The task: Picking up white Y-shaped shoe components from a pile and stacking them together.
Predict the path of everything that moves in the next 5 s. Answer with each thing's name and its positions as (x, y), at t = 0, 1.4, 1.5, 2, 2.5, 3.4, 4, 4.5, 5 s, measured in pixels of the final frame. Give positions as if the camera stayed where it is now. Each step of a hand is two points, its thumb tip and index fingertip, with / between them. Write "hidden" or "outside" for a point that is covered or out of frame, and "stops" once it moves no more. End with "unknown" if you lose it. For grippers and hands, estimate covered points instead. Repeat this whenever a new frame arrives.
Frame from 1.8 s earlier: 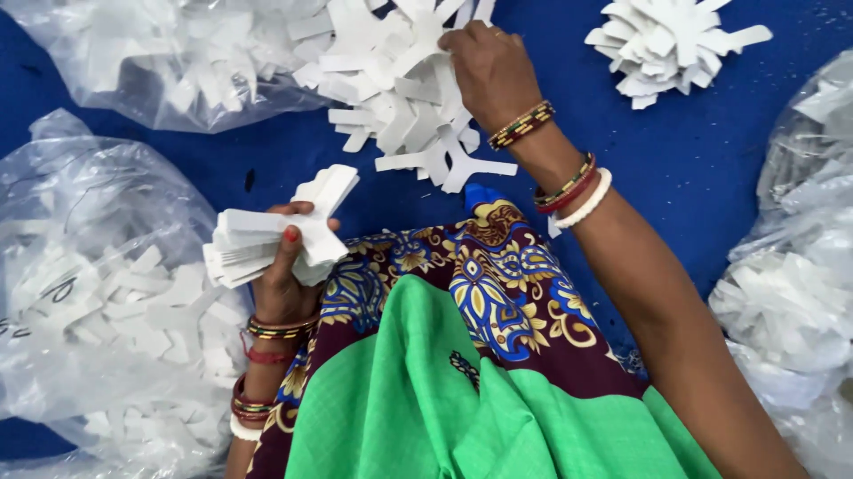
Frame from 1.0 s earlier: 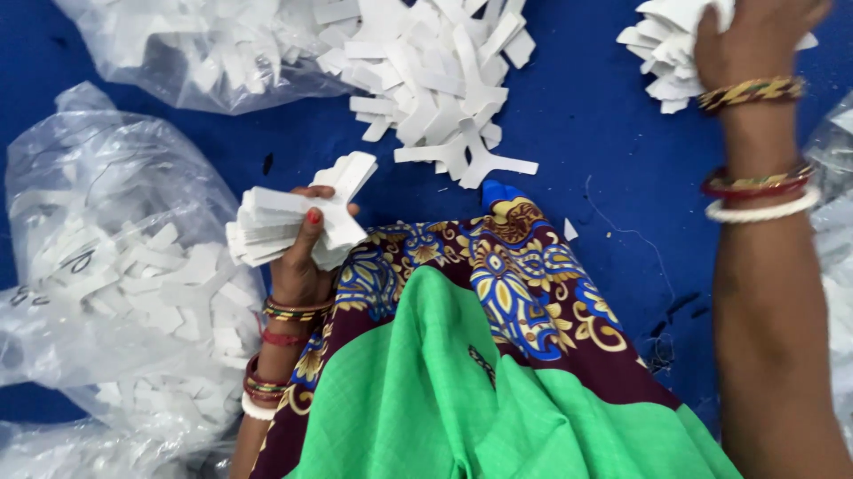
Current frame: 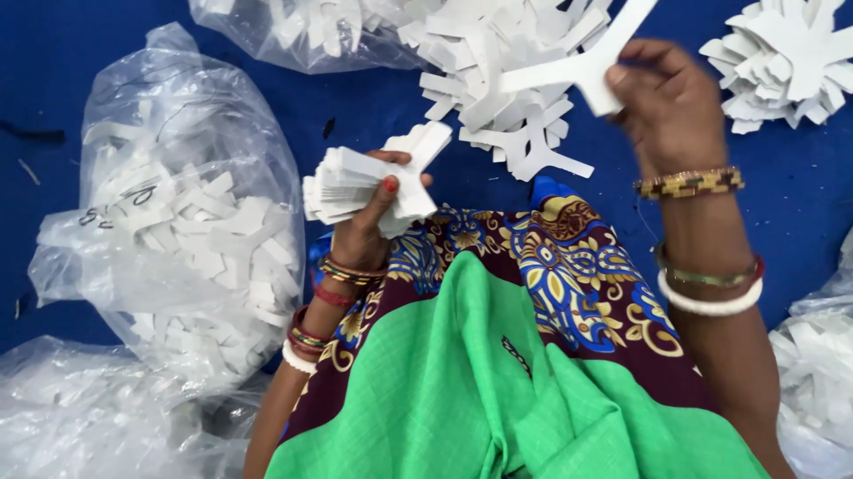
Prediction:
stack of white Y-shaped pieces: (373, 182) (373, 177) (377, 176) (370, 180) (369, 179) (369, 181) (364, 180) (365, 179) (410, 206)
white Y-shaped piece: (589, 68) (804, 50) (804, 50) hidden hidden hidden hidden hidden hidden
white Y-shaped piece: hidden (598, 73) (609, 80) (815, 52) (815, 52) hidden hidden hidden hidden
white Y-shaped piece: hidden hidden hidden (515, 140) (521, 146) (762, 83) stops
white Y-shaped piece: (540, 156) (540, 156) (540, 156) hidden hidden (552, 155) (806, 60) (841, 55) (841, 55)
white Y-shaped piece: hidden hidden hidden hidden hidden hidden (529, 147) (520, 149) (448, 205)
left hand: (395, 178)/(399, 155) (396, 178)/(390, 152) (400, 176)/(399, 150) (396, 177)/(393, 151) (395, 178)/(385, 154) (395, 179)/(387, 154) (389, 178)/(378, 153) (389, 178)/(381, 154) (440, 218)/(441, 186)
right hand: (613, 73)/(622, 55) (606, 59)/(621, 51) (620, 53)/(636, 40) (522, 144)/(519, 127) (513, 164)/(536, 154) (531, 165)/(544, 150) (793, 94)/(821, 54) (517, 167)/(528, 146) (455, 205)/(460, 185)

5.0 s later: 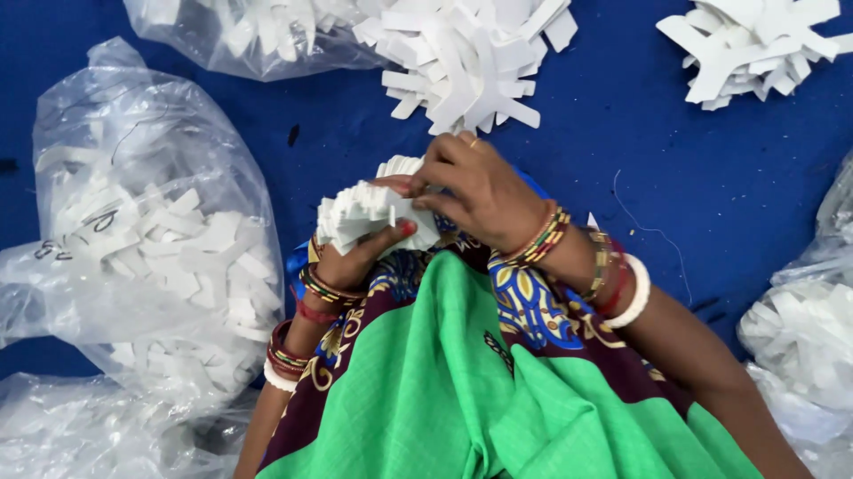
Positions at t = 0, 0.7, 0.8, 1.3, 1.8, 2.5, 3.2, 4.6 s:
stack of white Y-shaped pieces: (376, 213) (363, 199) (363, 199) (357, 193) (357, 200) (352, 200) (351, 199) (344, 198)
white Y-shaped piece: hidden (478, 57) (483, 57) (732, 50) (743, 42) (743, 42) (743, 42) hidden
white Y-shaped piece: hidden hidden hidden hidden hidden (477, 110) (554, 128) hidden
left hand: (407, 222)/(406, 189) (389, 207)/(390, 180) (388, 206)/(387, 180) (381, 199)/(381, 174) (385, 203)/(380, 176) (381, 202)/(381, 178) (379, 204)/(374, 178) (370, 200)/(364, 176)
right hand: (419, 209)/(422, 188) (471, 80)/(495, 67) (488, 77)/(505, 66) (765, 51)/(786, 35) (458, 135)/(487, 76) (491, 131)/(496, 94) (533, 125)/(546, 119) (795, 34)/(804, 16)

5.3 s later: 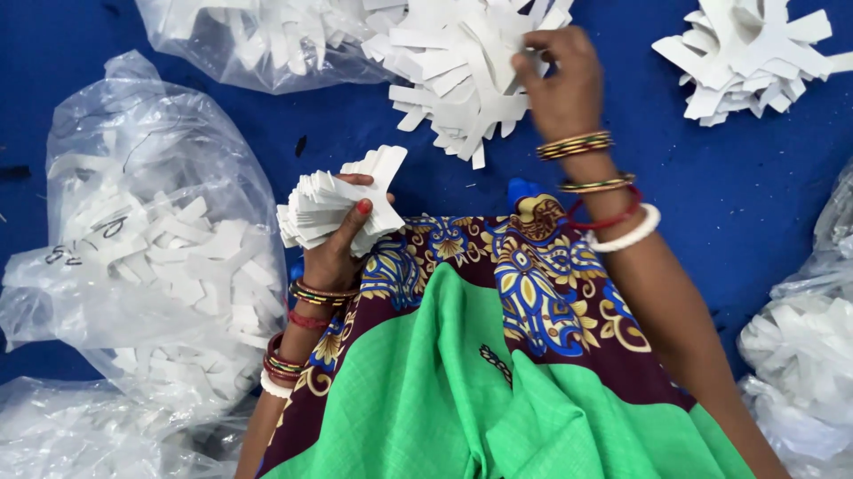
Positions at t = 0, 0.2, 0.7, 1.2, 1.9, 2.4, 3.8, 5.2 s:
stack of white Y-shaped pieces: (343, 204) (342, 201) (385, 219) (367, 211) (361, 206) (355, 207) (364, 207) (359, 198)
white Y-shaped piece: (530, 56) (588, 42) (423, 226) hidden hidden hidden hidden hidden
white Y-shaped piece: hidden hidden hidden (505, 63) (600, 58) (729, 28) hidden hidden
white Y-shaped piece: hidden hidden hidden hidden hidden hidden (634, 57) (758, 32)
left hand: (369, 204)/(366, 180) (371, 203)/(367, 180) (410, 228)/(409, 193) (385, 217)/(386, 191) (380, 212)/(381, 190) (375, 208)/(376, 190) (384, 213)/(385, 194) (381, 199)/(381, 179)
right hand: (517, 57)/(530, 39) (607, 29)/(606, 15) (421, 205)/(421, 195) (483, 121)/(492, 91) (617, 70)/(626, 66) (687, 66)/(707, 34) (649, 88)/(662, 76) (536, 101)/(546, 81)

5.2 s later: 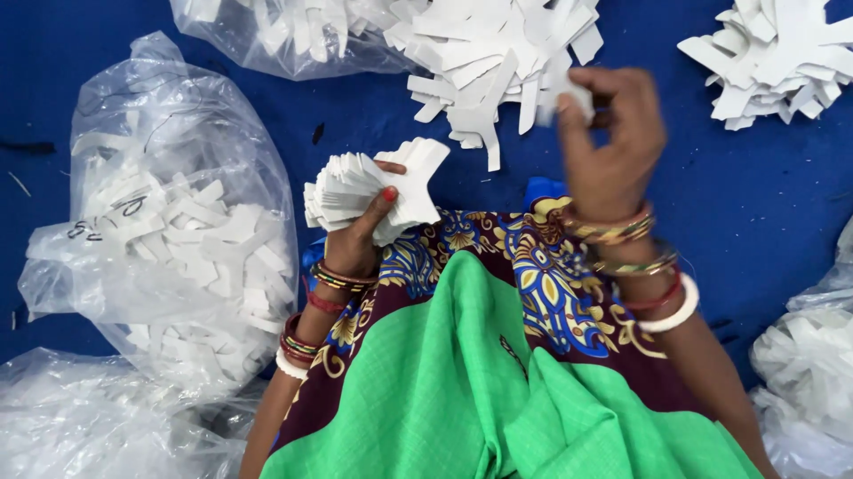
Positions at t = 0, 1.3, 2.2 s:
white Y-shaped piece: hidden (485, 120) (628, 84)
left hand: (395, 192)/(395, 171) (377, 197)/(371, 174) (377, 197)/(378, 180)
right hand: (557, 102)/(570, 82) (476, 145)/(494, 117) (634, 100)/(662, 63)

